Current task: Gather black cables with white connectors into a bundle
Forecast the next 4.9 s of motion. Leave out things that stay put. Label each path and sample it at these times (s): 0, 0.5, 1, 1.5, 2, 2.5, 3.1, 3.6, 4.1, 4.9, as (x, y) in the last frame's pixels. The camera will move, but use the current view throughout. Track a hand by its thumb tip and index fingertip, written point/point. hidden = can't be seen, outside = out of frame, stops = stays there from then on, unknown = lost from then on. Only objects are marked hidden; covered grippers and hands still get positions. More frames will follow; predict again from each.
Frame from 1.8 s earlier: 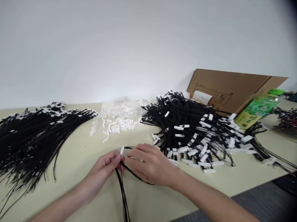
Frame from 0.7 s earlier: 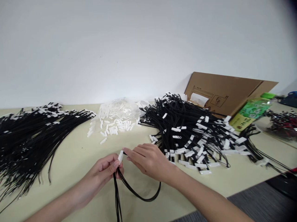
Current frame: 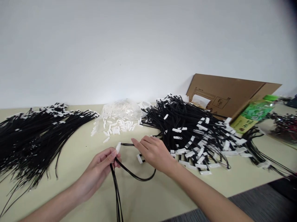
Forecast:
black cable bundle with white connectors: (126, 170) (125, 154) (127, 173) (127, 175) (125, 177) (123, 175) (116, 170) (120, 164) (123, 170) (125, 174)
left hand: (117, 152)/(120, 158) (110, 147)/(114, 151) (118, 155)/(120, 163) (118, 153)/(120, 162) (117, 156)/(120, 167) (113, 151)/(115, 159) (107, 145)/(110, 150) (109, 143)/(113, 149) (114, 147)/(115, 155) (117, 151)/(118, 159)
right hand: (141, 146)/(133, 140) (150, 133)/(146, 128) (136, 150)/(131, 142) (134, 154)/(128, 148) (135, 159)/(129, 158) (133, 157)/(127, 148) (133, 162)/(122, 160) (136, 148)/(132, 143) (133, 152)/(129, 145) (132, 152)/(125, 144)

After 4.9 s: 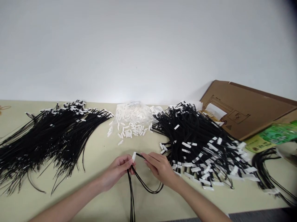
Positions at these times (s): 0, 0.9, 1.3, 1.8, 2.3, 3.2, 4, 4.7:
black cable bundle with white connectors: (141, 181) (139, 167) (137, 162) (135, 160) (134, 159) (140, 168) stops
left hand: (134, 160)/(135, 167) (130, 153)/(131, 156) (129, 152)/(130, 154) (128, 153)/(130, 154) (128, 153)/(130, 154) (130, 155)/(132, 160) stops
right hand: (146, 162)/(140, 154) (155, 153)/(150, 148) (151, 172)/(146, 170) (142, 170)/(137, 169) (134, 168)/(127, 167) (170, 140)/(168, 136) (148, 157)/(146, 159) (148, 155)/(149, 161)

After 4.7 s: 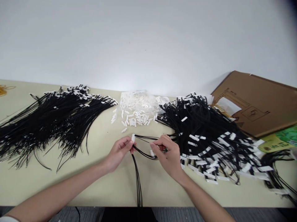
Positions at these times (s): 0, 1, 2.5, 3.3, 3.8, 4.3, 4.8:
black cable bundle with white connectors: (143, 154) (145, 168) (144, 151) (144, 157) stops
left hand: (134, 142)/(136, 146) (140, 151)/(140, 156) (134, 142)/(134, 144) (135, 145)/(137, 147) stops
right hand: (153, 143)/(154, 149) (147, 150)/(147, 155) (177, 133)/(174, 135) (151, 149)/(149, 149) stops

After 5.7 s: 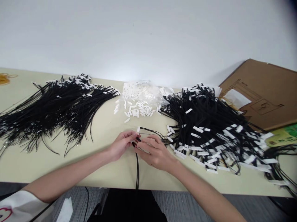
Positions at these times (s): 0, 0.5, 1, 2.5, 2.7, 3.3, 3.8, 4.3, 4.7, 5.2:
black cable bundle with white connectors: (141, 139) (141, 138) (148, 141) (145, 141) (146, 142) (144, 146) (143, 136) (142, 137) (147, 138) (144, 142)
right hand: (140, 151)/(135, 152) (141, 150)/(135, 148) (178, 125)/(176, 120) (153, 139)/(153, 144) (154, 136)/(155, 143) (148, 140)/(145, 143) (141, 148)/(136, 148) (141, 146)/(136, 147) (194, 120)/(190, 116) (151, 140)/(149, 139)

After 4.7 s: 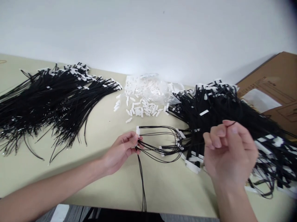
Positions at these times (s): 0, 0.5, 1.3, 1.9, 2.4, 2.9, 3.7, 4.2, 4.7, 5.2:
black cable bundle with white connectors: (155, 148) (151, 152) (152, 153) (151, 157) (146, 149) (154, 147) (151, 149) stops
left hand: (141, 136)/(141, 141) (142, 139)/(143, 143) (143, 139)/(143, 144) (146, 143)/(148, 150) (143, 141)/(145, 147) (138, 132)/(141, 137) (142, 137)/(143, 141) (141, 137)/(143, 142) (141, 138)/(142, 143) (144, 141)/(144, 148)
right hand: (229, 129)/(224, 124) (161, 150)/(159, 150) (163, 149)/(161, 150) (156, 150)/(153, 149) (145, 165)/(141, 166) (212, 123)/(208, 125) (161, 146)/(159, 148) (160, 147)/(159, 151) (160, 146)/(161, 154) (160, 146)/(160, 152)

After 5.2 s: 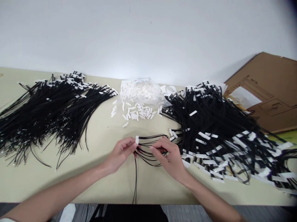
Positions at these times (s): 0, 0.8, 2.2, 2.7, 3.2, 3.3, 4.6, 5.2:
black cable bundle with white connectors: (147, 152) (143, 144) (150, 162) (150, 162) (150, 167) (150, 167) (151, 154) (149, 160)
left hand: (139, 145)/(140, 150) (136, 141)/(138, 143) (138, 146)/(140, 149) (138, 146)/(141, 149) (140, 150)/(142, 154) (141, 150)/(142, 154) (134, 138)/(135, 138) (139, 146)/(139, 148)
right hand: (152, 148)/(153, 153) (140, 160)/(134, 162) (159, 157)/(158, 159) (159, 157)/(157, 158) (153, 157)/(151, 159) (153, 156)/(152, 159) (194, 138)/(192, 124) (154, 155)/(153, 156)

